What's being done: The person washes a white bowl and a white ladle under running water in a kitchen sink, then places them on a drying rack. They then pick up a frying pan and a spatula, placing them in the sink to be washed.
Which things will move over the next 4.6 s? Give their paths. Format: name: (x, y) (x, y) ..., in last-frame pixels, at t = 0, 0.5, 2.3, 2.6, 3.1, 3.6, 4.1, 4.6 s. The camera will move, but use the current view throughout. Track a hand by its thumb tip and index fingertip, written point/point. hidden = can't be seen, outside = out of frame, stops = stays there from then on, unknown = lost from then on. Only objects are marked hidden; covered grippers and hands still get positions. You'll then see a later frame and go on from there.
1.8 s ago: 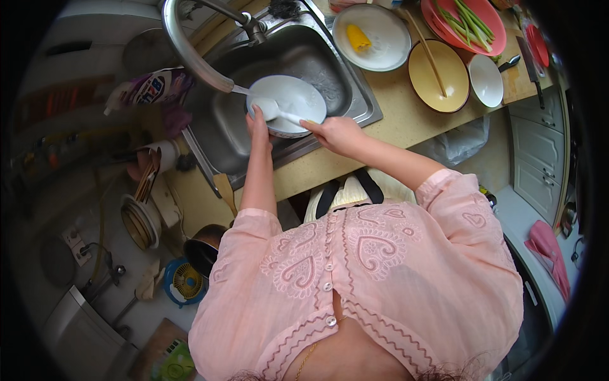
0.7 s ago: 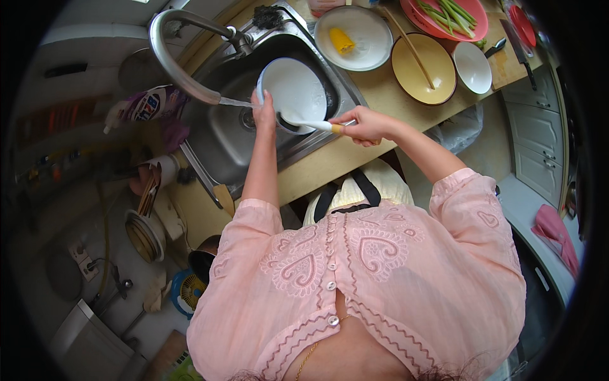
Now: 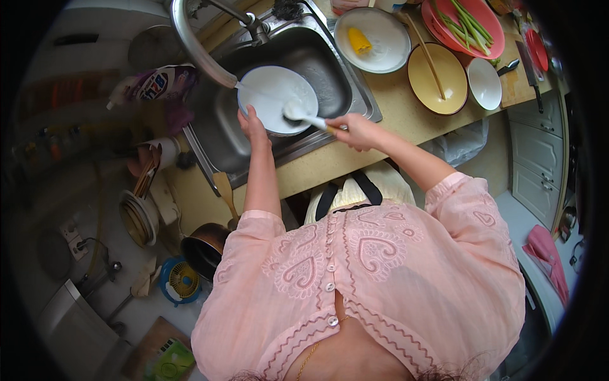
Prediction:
large white bowl with blue rim: (278, 100) (285, 105) (270, 135) (258, 124) (239, 125) (245, 128) (265, 161) (276, 154)
white dish brush with wooden handle: (316, 121) (325, 98) (277, 110) (301, 107) (306, 88) (307, 93) (308, 112) (304, 116)
left hand: (248, 106)/(244, 105) (256, 108)/(250, 109) (243, 159)/(248, 153) (233, 135)/(226, 135) (236, 128)/(212, 121) (227, 142)/(211, 141) (245, 189)/(250, 178) (255, 186)/(259, 182)
right hand: (338, 135)/(331, 130) (349, 112)/(336, 102) (307, 105)/(302, 91) (332, 111)/(326, 101) (332, 97)/(332, 95) (328, 105)/(329, 108) (331, 118)/(328, 125) (324, 120)/(323, 126)

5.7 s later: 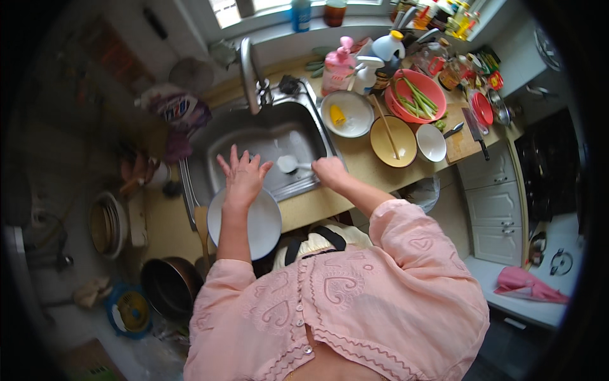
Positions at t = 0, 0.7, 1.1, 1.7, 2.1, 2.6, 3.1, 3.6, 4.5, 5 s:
large white bowl with blue rim: (247, 223) (247, 223) (247, 223) (247, 223) (247, 223) (245, 219) (254, 209) (256, 205) (285, 178) (288, 175)
white dish brush with wooden handle: (304, 166) (356, 105) (356, 99) (357, 97) (356, 101) (319, 173) (259, 210) (279, 206) (290, 176) (289, 155)
left hand: (263, 162)/(254, 157) (328, 54)/(340, 47) (322, 55)/(335, 50) (320, 55)/(335, 48) (304, 98)/(315, 82) (218, 223)/(198, 216) (243, 243)/(240, 232) (247, 239)/(246, 224) (277, 208)/(277, 196) (282, 206)/(281, 193)
right hand: (321, 176)/(318, 171) (370, 120)/(356, 124) (369, 112)/(356, 117) (370, 111)/(359, 117) (373, 117)/(360, 122) (346, 182)/(334, 190) (297, 217)/(275, 208) (310, 214)/(295, 203) (330, 170)/(307, 170) (327, 145)/(307, 148)

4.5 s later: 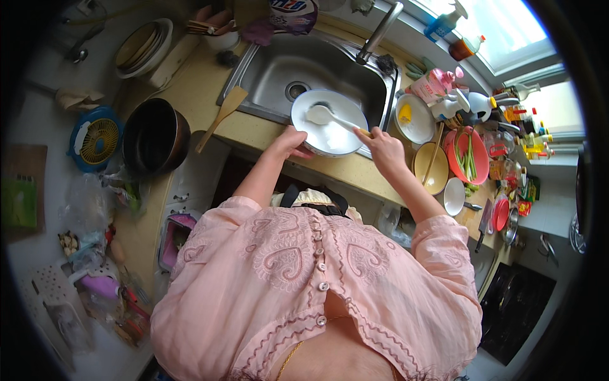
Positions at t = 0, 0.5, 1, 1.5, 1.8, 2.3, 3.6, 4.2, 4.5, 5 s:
white dish brush with wooden handle: (341, 122) (351, 107) (343, 137) (338, 124) (353, 128) (378, 133) (326, 124) (369, 130) (340, 152) (337, 148)
left hand: (307, 139)/(313, 131) (313, 140)/(318, 131) (321, 132)/(322, 128) (324, 133)/(326, 130) (311, 132)/(313, 125) (307, 138)/(312, 132) stops
right hand: (375, 144)/(358, 129) (387, 124)/(369, 113) (366, 148)/(357, 135) (360, 140)/(354, 128) (382, 147)/(369, 131) (399, 147)/(392, 141) (324, 139)/(326, 128) (385, 156)/(379, 143) (358, 169)/(352, 164) (353, 163)/(347, 159)

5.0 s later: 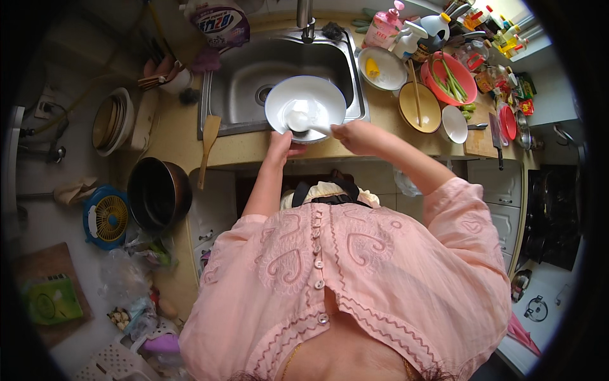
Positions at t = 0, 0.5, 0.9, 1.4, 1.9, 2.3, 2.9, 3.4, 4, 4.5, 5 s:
white dish brush with wooden handle: (322, 129) (339, 94) (334, 127) (323, 114) (324, 106) (328, 101) (328, 117) (319, 84) (310, 111) (346, 103) (312, 105)
left hand: (292, 135)/(296, 126) (294, 129)/(300, 120) (298, 133)/(302, 125) (310, 151)/(308, 148) (284, 129)/(283, 113) (294, 131)/(291, 117) (289, 133)/(284, 120) (293, 129)/(294, 118) (292, 131)/(290, 118) stops
right hand: (342, 136)/(335, 135) (357, 104)/(348, 97) (355, 142)/(349, 129) (332, 146)/(344, 142) (350, 126)/(355, 114) (347, 118)/(335, 104) (346, 126)/(331, 119) (341, 99)/(328, 90) (333, 123)/(319, 114) (363, 110)/(361, 110) (329, 119)/(318, 112)

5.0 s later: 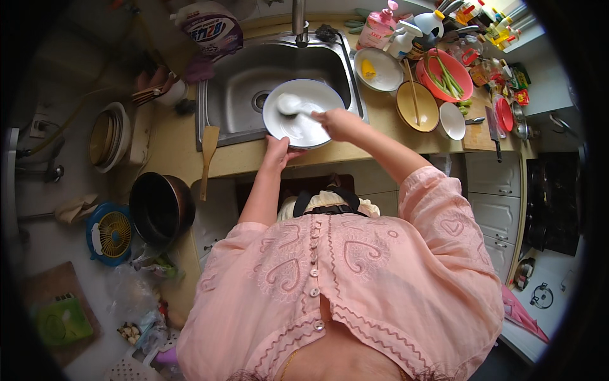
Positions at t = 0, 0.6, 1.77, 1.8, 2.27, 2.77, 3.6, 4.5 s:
large white bowl with blue rim: (304, 113) (301, 114) (302, 113) (302, 114) (304, 114) (295, 115) (283, 117) (297, 116)
white dish brush with wooden handle: (307, 111) (314, 107) (324, 107) (329, 109) (350, 105) (338, 124) (291, 128) (293, 109)
left hand: (290, 139)/(285, 125) (289, 139)/(289, 125) (290, 139)/(290, 125) (290, 138)/(290, 124) (290, 140)/(291, 126) (282, 144)/(280, 130) (270, 150)/(268, 135) (279, 144)/(282, 130)
right hand: (326, 124)/(314, 118) (337, 121)/(321, 109) (340, 119)/(331, 113) (345, 120)/(336, 116) (367, 115)/(367, 116) (356, 148)/(353, 145) (310, 142)/(304, 140) (305, 126)/(304, 119)

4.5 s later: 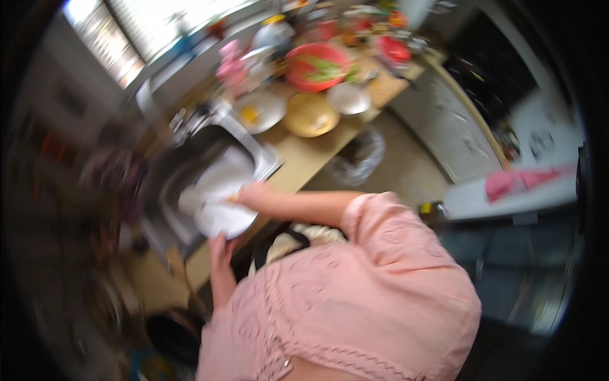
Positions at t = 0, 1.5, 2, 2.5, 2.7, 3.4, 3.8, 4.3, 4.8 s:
white dish brush with wooden handle: (215, 199) (230, 192) (245, 175) (233, 191) (252, 204) (250, 176) (240, 182) (229, 179) (244, 166)
left hand: (227, 230)/(223, 217) (228, 226)/(220, 214) (228, 228)/(220, 216) (230, 228)/(220, 217) (233, 230)/(223, 218) (232, 232)/(224, 221) (250, 227)/(241, 226) (220, 227)/(216, 218) (230, 228)/(225, 213)
right hand: (233, 206)/(230, 200) (258, 194)/(240, 188) (276, 175)/(256, 174) (252, 195)/(238, 189) (271, 202)/(256, 202) (280, 179)/(264, 171) (261, 199)/(263, 177) (263, 180)/(243, 167) (275, 165)/(257, 162)

